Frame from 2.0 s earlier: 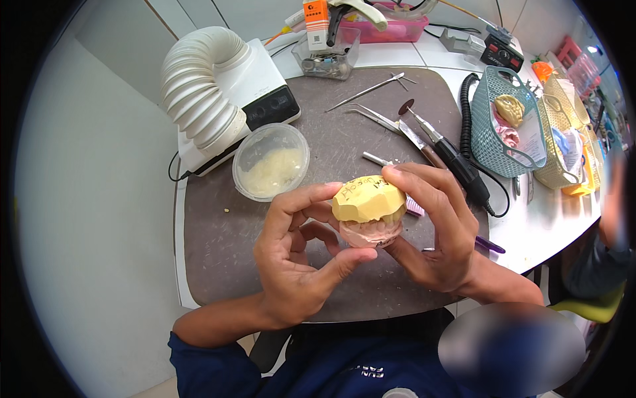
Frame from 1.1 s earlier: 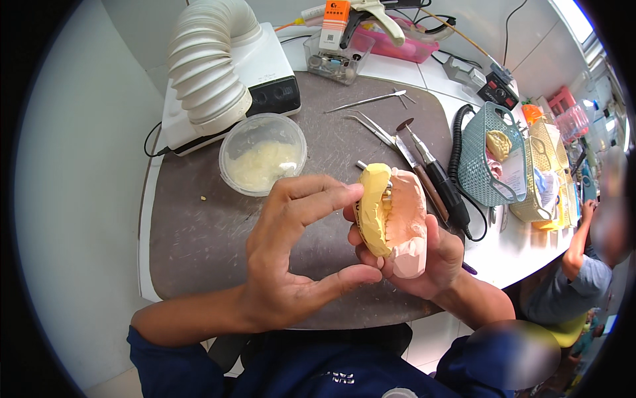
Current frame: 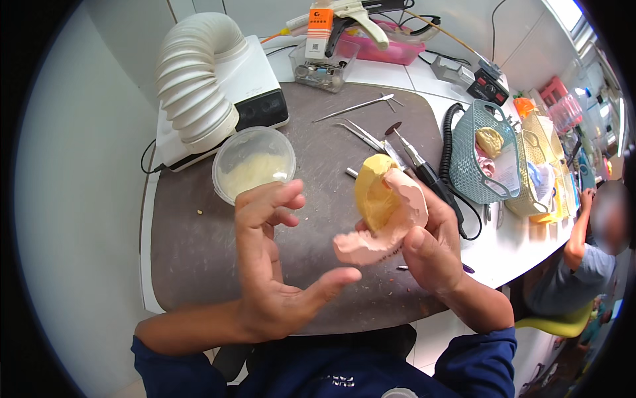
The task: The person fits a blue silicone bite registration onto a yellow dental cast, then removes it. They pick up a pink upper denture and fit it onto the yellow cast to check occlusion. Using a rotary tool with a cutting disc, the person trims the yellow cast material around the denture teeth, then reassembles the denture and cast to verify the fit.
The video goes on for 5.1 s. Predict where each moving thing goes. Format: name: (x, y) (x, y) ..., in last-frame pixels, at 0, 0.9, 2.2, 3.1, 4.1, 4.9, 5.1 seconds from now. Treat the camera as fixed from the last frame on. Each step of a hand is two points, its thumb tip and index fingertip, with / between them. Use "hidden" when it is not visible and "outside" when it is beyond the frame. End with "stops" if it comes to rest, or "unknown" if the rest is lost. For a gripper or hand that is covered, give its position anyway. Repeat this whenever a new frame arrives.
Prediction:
yellow dental cast: (374, 191) (365, 197) (378, 220) (379, 219) (384, 209) (374, 223) (371, 222)
pink dental cast: (392, 225) (335, 206) (351, 202) (350, 204) (354, 212) (352, 208) (350, 204)
left hand: (352, 270)/(294, 187) (347, 228)/(333, 181) (336, 229)/(342, 182) (341, 236)/(338, 186) (351, 243)/(343, 185) (349, 246)/(343, 179) (346, 242)/(344, 177)
right hand: (409, 238)/(375, 186) (360, 244)/(384, 199) (360, 249)/(385, 187) (364, 250)/(384, 182) (382, 234)/(382, 162) (359, 249)/(391, 199) (355, 246)/(390, 200)

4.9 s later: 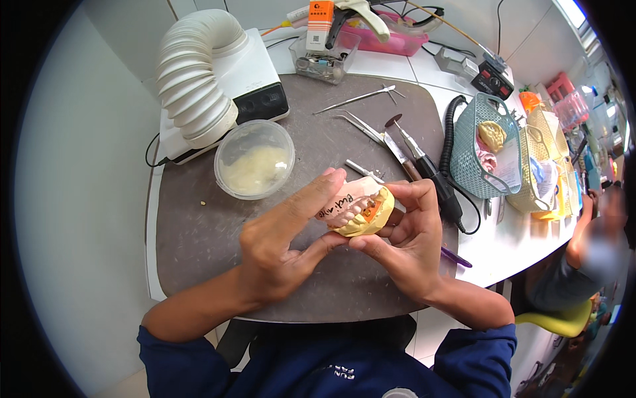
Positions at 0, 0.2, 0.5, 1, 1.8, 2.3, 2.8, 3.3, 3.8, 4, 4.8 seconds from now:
yellow dental cast: (370, 216) (367, 215) (366, 213) (372, 207) (365, 211) (358, 242) (358, 243) (363, 252) (364, 244) (368, 228) (339, 219)
pink dental cast: (348, 201) (346, 198) (347, 198) (358, 188) (346, 193) (343, 224) (344, 224) (352, 228) (350, 223) (324, 202) (332, 191)
left hand: (345, 238)/(338, 174) (342, 234)/(340, 171) (340, 231)/(342, 169) (352, 227)/(352, 166) (343, 229)/(346, 167) (347, 258)/(333, 195) (347, 260)/(333, 195) (345, 259)/(342, 203) (350, 263)/(343, 200) (326, 228)/(312, 189) (319, 213)/(335, 182)
right hand: (354, 242)/(387, 192) (351, 238)/(386, 193) (349, 234)/(385, 192) (357, 227)/(392, 187) (350, 235)/(386, 191) (352, 272)/(380, 217) (350, 271)/(382, 218) (349, 283)/(392, 224) (351, 273)/(387, 214) (359, 258)/(396, 205) (420, 166)/(427, 152)

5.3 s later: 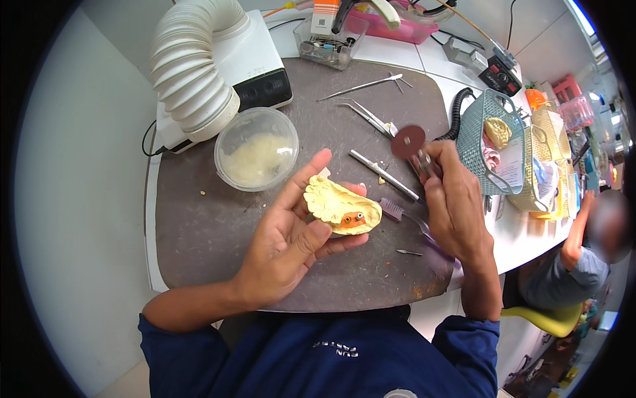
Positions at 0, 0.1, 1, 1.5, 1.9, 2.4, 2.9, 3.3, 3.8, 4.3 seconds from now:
yellow dental cast: (341, 207) (341, 208) (343, 219) (344, 221) (344, 222) (344, 223) stops
rotary tool with cutting disc: (429, 174) (433, 200) (423, 232) stops
left hand: (327, 214)/(328, 158) (329, 217)/(331, 159) (335, 239)/(337, 164) (338, 240)/(339, 167) (338, 242)/(339, 170) (339, 247)/(339, 175) (340, 252)/(337, 179) stops
right hand: (418, 180)/(429, 164) (395, 213)/(424, 187) (376, 252)/(420, 225) (377, 251)/(418, 224) stops

